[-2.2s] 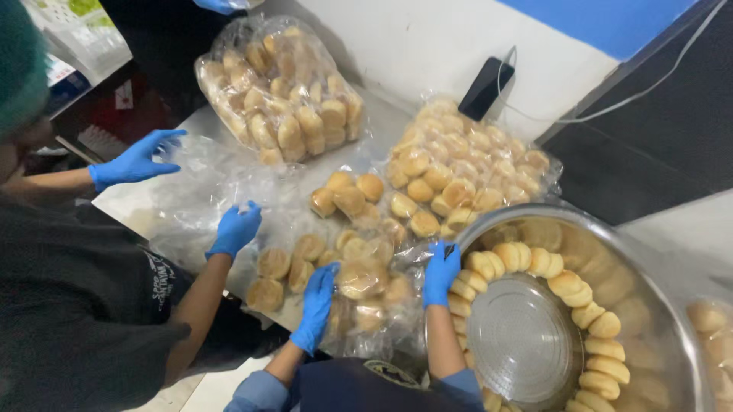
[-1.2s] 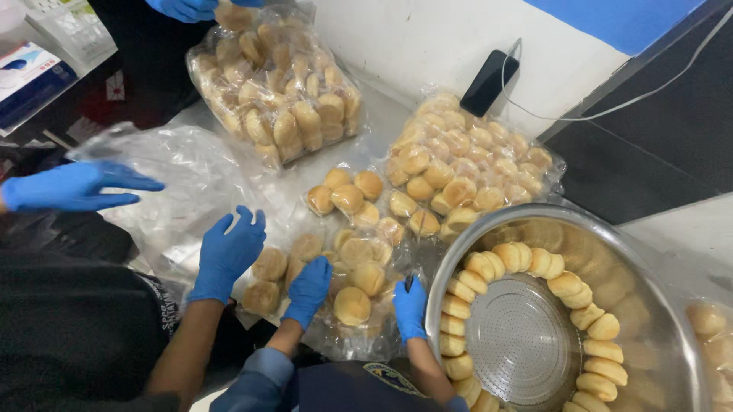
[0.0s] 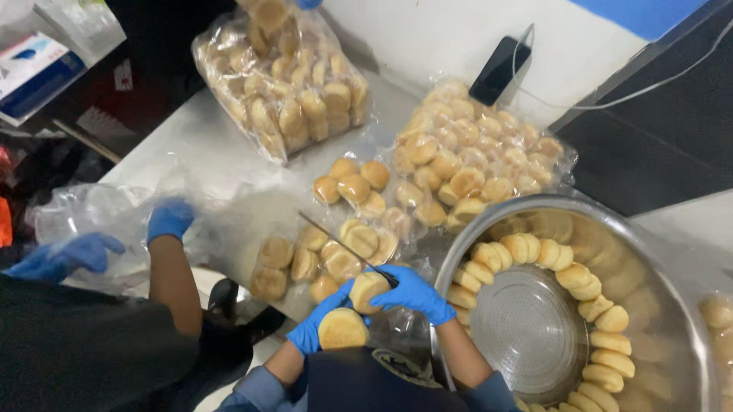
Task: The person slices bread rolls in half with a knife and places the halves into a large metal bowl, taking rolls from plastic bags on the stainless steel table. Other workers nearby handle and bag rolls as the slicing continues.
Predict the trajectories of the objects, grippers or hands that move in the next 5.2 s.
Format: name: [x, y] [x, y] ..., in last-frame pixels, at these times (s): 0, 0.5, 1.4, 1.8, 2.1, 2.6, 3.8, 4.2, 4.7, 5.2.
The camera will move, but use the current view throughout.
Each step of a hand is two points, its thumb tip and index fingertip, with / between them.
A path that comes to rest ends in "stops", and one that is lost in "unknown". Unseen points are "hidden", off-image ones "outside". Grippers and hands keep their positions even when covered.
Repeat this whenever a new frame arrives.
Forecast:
long knife with black handle: [347, 248] [455, 236] [459, 244] [402, 265] [408, 259] [397, 314] hidden [515, 282] [460, 286] [490, 284]
pair of bread rolls: [356, 311] [380, 293] [409, 285] [398, 261] [413, 269] [385, 240] [401, 264] [474, 327] [473, 320] [478, 320]
left hand: [350, 280]/[375, 293] [341, 266]/[378, 263] [391, 276]/[413, 250] [377, 249]/[388, 233] [400, 267]/[404, 236] [358, 240]/[378, 215] [377, 259]/[393, 223] [471, 326]/[474, 291] [445, 333]/[457, 304] [478, 342]/[483, 308]
right hand: [379, 294]/[377, 264] [399, 297]/[424, 276] [432, 294]/[440, 279] [416, 337]/[414, 334] [415, 341]/[424, 324] [422, 379]/[425, 375] [433, 314]/[441, 302] [458, 345]/[492, 314] [470, 338]/[476, 300] [483, 310]/[485, 297]

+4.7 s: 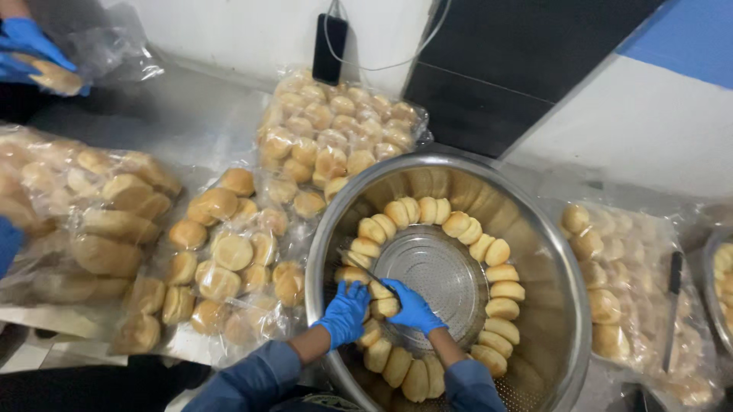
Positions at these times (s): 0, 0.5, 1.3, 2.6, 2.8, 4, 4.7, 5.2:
long knife with black handle: [364, 270] [392, 259] [376, 241] [274, 209] [279, 208] [297, 192] [307, 259] [329, 300]
pair of bread rolls: hidden hidden hidden [248, 251] [241, 244] [253, 240] [272, 266] [291, 283]
left hand: [362, 320]/[368, 288] [389, 318]/[388, 284] [276, 274]/[257, 235] [241, 292]/[233, 275] [254, 290]/[262, 256] [230, 252]/[249, 237] [252, 269]/[278, 233] [273, 288]/[307, 246]
right hand: [384, 317]/[382, 279] [390, 286]/[392, 274] [365, 265]/[367, 252] [309, 225]/[309, 223] [308, 218]/[308, 218] [287, 234]/[292, 210] [320, 322]/[319, 319] [334, 351]/[332, 330]

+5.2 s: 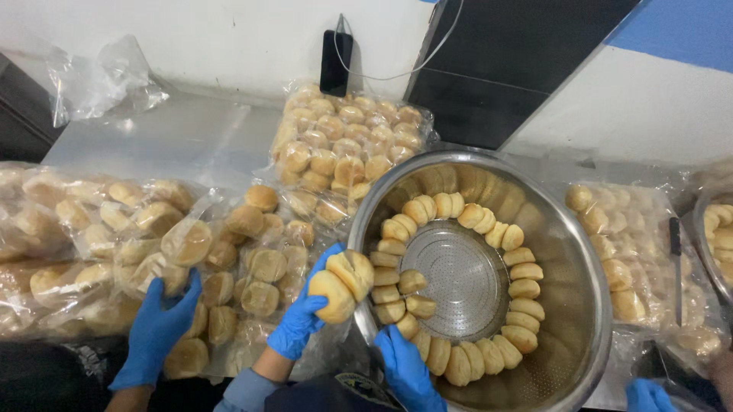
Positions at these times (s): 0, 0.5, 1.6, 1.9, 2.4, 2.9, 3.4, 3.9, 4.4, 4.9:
long knife with black handle: [366, 300] [341, 294] [361, 286] [479, 280] [481, 253] [461, 243] [437, 231] [343, 244] [349, 257] [311, 212]
pair of bread rolls: [341, 286] [325, 270] [386, 289] [405, 261] [451, 265] [410, 264] [414, 260] stops
left hand: [322, 293]/[342, 251] [300, 275]/[310, 238] [372, 284]/[376, 251] [396, 257]/[397, 239] [425, 321]/[428, 293] [418, 295]/[420, 279] [325, 242]/[327, 231] [335, 346]/[341, 336] [334, 311]/[331, 305] [315, 287]/[311, 282]
right hand: [378, 347]/[374, 327] [382, 357]/[382, 341] [385, 358]/[386, 353] [432, 329]/[453, 298] [445, 276]/[465, 250] [409, 271]/[419, 247] [416, 266]/[416, 254] [358, 316]/[357, 306] [335, 259]/[339, 263] [314, 241]/[320, 244]

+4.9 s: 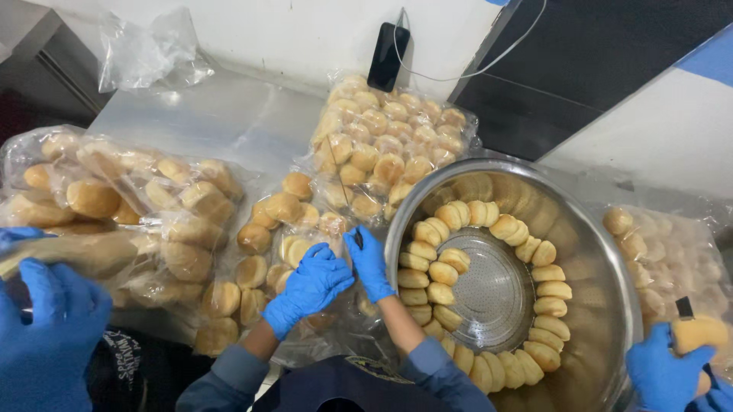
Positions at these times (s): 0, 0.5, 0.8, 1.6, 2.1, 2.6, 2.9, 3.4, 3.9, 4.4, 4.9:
long knife with black handle: [347, 206] [380, 197] [374, 191] [382, 175] [412, 227] [420, 258] [361, 249] [400, 240] [346, 282] [412, 227] [346, 261]
pair of bread rolls: hidden hidden [369, 295] [365, 300] [380, 319] [390, 339] [385, 332] [376, 320] [375, 334] [360, 264] [313, 269]
small clear plastic bag: [361, 286] [361, 286] [364, 282] [364, 280] [378, 302] [388, 332] [376, 319] [379, 309] [374, 321] [362, 262] [318, 268]
left hand: [351, 283]/[347, 279] [348, 260]/[345, 238] [363, 264]/[360, 262] [353, 254]/[353, 245] [360, 269]/[361, 265] [375, 367]/[357, 359] [374, 328]/[361, 325] [384, 295]/[372, 286] [366, 300]/[376, 305] [332, 291]/[330, 300] [295, 274]/[291, 277]
right hand: [347, 235]/[353, 239] [368, 235]/[371, 240] [366, 235]/[371, 245] [376, 256]/[376, 243] [407, 268]/[402, 259] [402, 312]/[398, 308] [385, 319]/[380, 308] [391, 305]/[397, 289] [382, 304]/[389, 297] [400, 223]/[398, 226] [335, 263]/[343, 261]

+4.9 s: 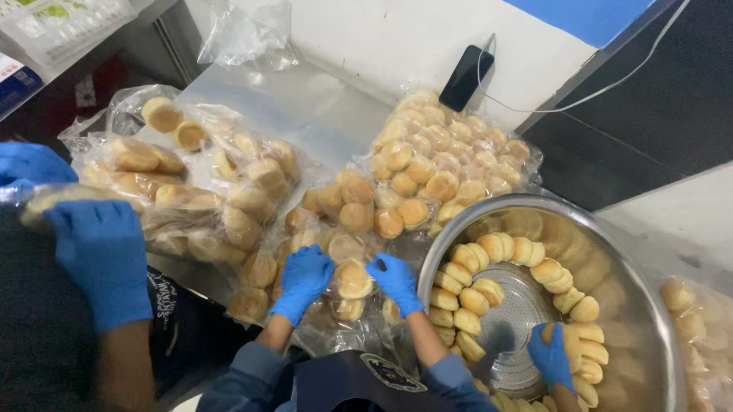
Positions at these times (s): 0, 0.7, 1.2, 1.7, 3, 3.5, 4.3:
long knife with black handle: [380, 265] [397, 263] [393, 225] [384, 260] hidden [352, 306] hidden
pair of bread rolls: [349, 265] [353, 249] [353, 259] [332, 234] hidden hidden [403, 327]
small clear plastic bag: [353, 265] [360, 252] [355, 257] [339, 239] [410, 253] [385, 273] hidden
left hand: [331, 266]/[326, 268] [375, 292]/[380, 257] [337, 242]/[329, 233] [356, 250]/[347, 245] [430, 247]/[452, 229] [403, 237]/[407, 217] [425, 376]/[443, 360]
right hand: [370, 265]/[377, 265] [385, 259]/[386, 263] [380, 260]/[393, 262] [355, 290]/[377, 280] [394, 257]/[373, 246] [384, 250]/[367, 239] [468, 211]/[460, 201]

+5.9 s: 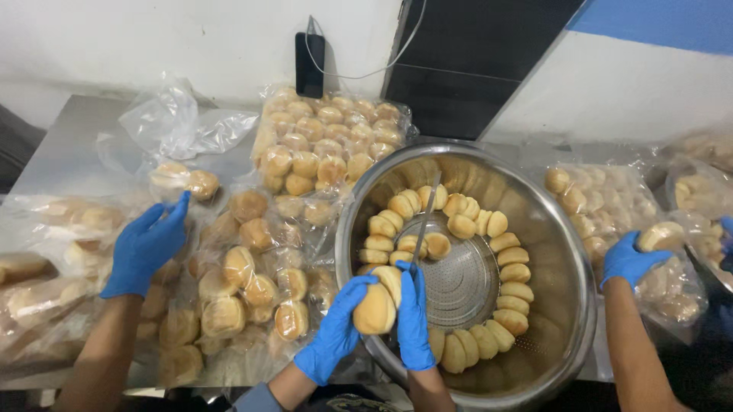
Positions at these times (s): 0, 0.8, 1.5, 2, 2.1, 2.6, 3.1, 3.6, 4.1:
long knife with black handle: [424, 229] [381, 213] [316, 270] [350, 312] [341, 261] [375, 281] [377, 315] [406, 341] [518, 273]
pair of bread rolls: [379, 301] [349, 282] [300, 282] [328, 270] [357, 287] [334, 273] [358, 282] [330, 238] [494, 283]
left hand: [363, 287]/[371, 277] [316, 285]/[324, 276] [271, 282]/[274, 251] [318, 283]/[321, 244] [334, 286]/[339, 241] [304, 272]/[328, 234] [359, 291]/[370, 252] [322, 239]/[341, 228] [446, 272]/[456, 250]
right hand: [456, 262]/[455, 253] [331, 275]/[340, 246] [350, 324]/[349, 332] [594, 222]/[597, 229] [654, 219]/[658, 226] [657, 223]/[659, 231] [676, 216]/[679, 220] [667, 226]/[666, 228] [668, 222]/[672, 227]

